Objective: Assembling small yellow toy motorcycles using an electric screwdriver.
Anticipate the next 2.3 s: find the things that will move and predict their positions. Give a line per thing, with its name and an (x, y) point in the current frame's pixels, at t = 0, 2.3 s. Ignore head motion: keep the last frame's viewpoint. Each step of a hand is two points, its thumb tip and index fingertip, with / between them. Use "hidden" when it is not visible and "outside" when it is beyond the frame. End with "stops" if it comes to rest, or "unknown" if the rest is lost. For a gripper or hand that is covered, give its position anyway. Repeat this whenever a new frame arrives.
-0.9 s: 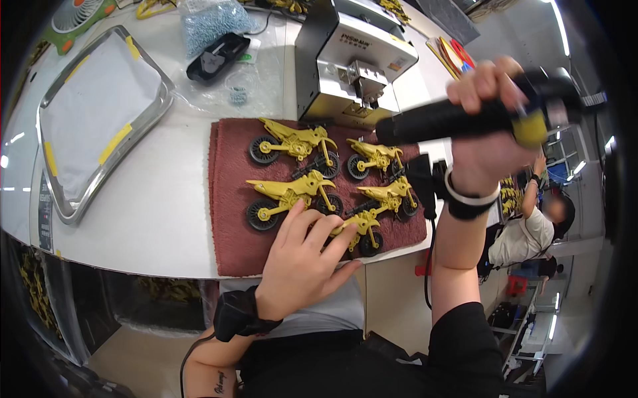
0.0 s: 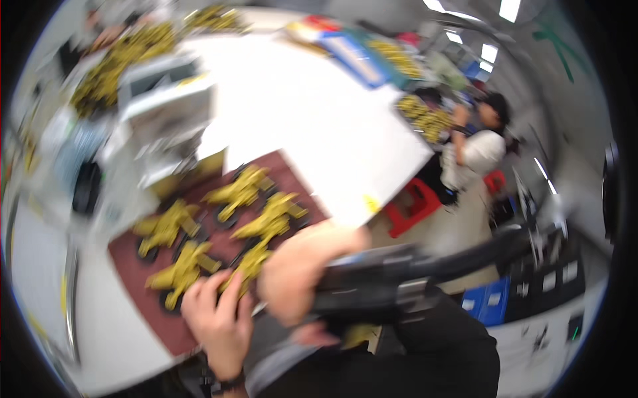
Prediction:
black electric screwdriver: (344, 287) (358, 181)
left hand: (244, 301)/(235, 279) (532, 306)/(558, 336)
right hand: (310, 335)/(289, 310) (330, 201)/(350, 168)

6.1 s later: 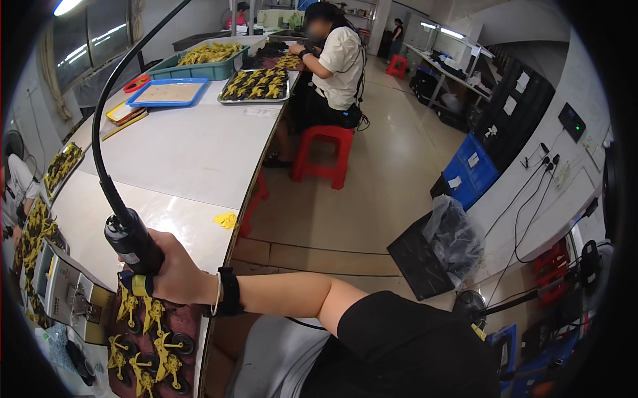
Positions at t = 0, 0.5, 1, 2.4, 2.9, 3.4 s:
right hand: (127, 284)/(119, 247) (126, 284)/(119, 251) (130, 279)/(124, 245) (129, 283)/(128, 254) stops

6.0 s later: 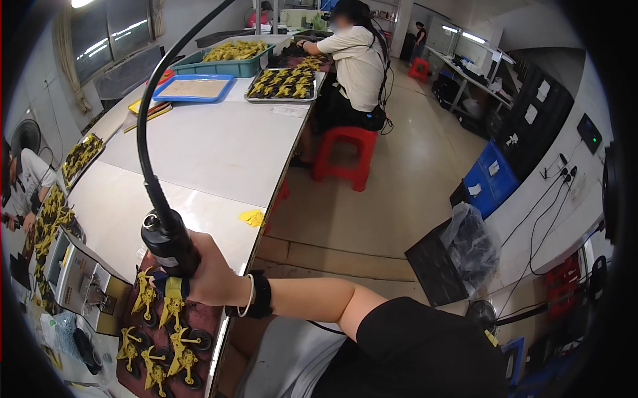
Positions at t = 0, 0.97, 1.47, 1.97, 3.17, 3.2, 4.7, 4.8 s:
black electric screwdriver: (172, 249) (173, 246) (173, 248) (174, 244) (180, 242) (180, 241) (191, 259) (190, 260)
right hand: (154, 283)/(152, 247) (154, 280)/(152, 246) (154, 280)/(153, 247) (155, 279)/(154, 245) (156, 276)/(157, 247) (156, 276)/(157, 246) (209, 307)/(179, 186) (208, 309)/(189, 177)

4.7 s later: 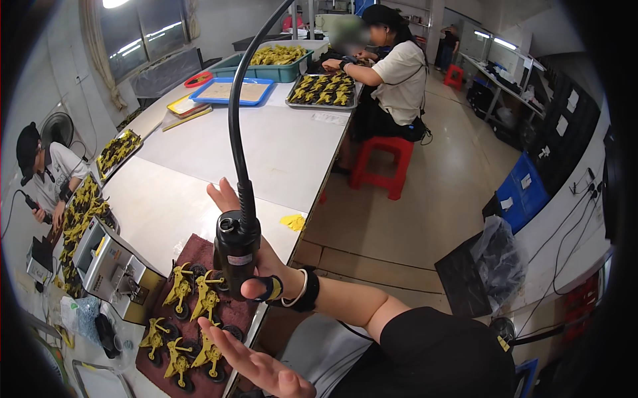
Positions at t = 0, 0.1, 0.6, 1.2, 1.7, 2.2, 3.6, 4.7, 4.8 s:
right hand: (252, 304)/(227, 188) (251, 306)/(238, 181) (255, 308)/(255, 177) (254, 318)/(250, 178) (254, 324)/(247, 180) unknown

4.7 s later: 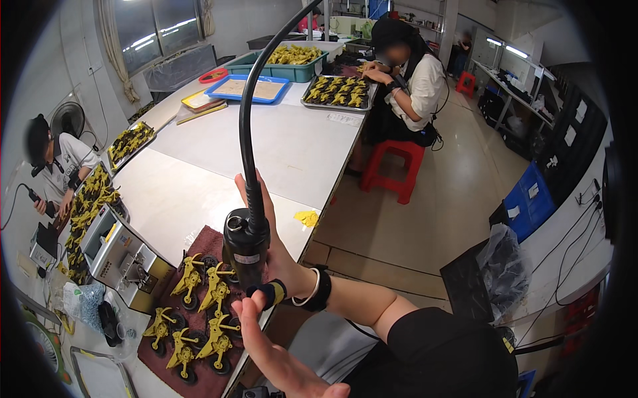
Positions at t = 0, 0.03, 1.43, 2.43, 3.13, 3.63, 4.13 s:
right hand: (251, 306)/(265, 174) (252, 305)/(265, 174) (242, 293)/(264, 181) (253, 303)/(263, 177) (241, 300)/(269, 178) (245, 301)/(264, 182) (266, 293)/(211, 217)

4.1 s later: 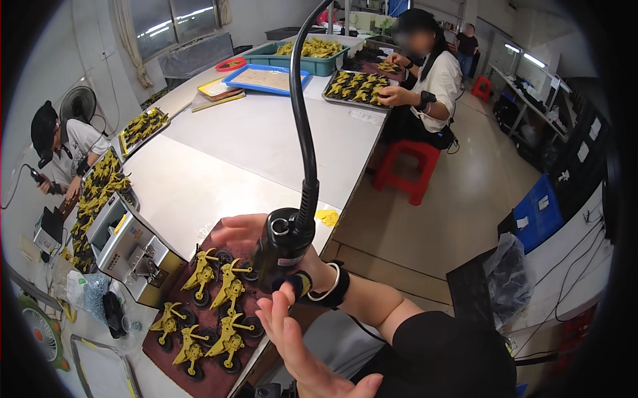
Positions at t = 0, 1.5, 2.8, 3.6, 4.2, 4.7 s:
black electric screwdriver: (280, 253) (275, 244) (262, 255) (145, 238) (121, 238) (191, 320)
left hand: (376, 369)/(280, 313) (296, 392)/(234, 367) (250, 358)/(227, 347) (252, 343)/(228, 332) stops
right hand: (293, 300)/(232, 214) (249, 290)/(241, 267) (268, 250)/(250, 218) (102, 195)/(93, 200) (84, 204)/(85, 212) (174, 330)/(173, 299)

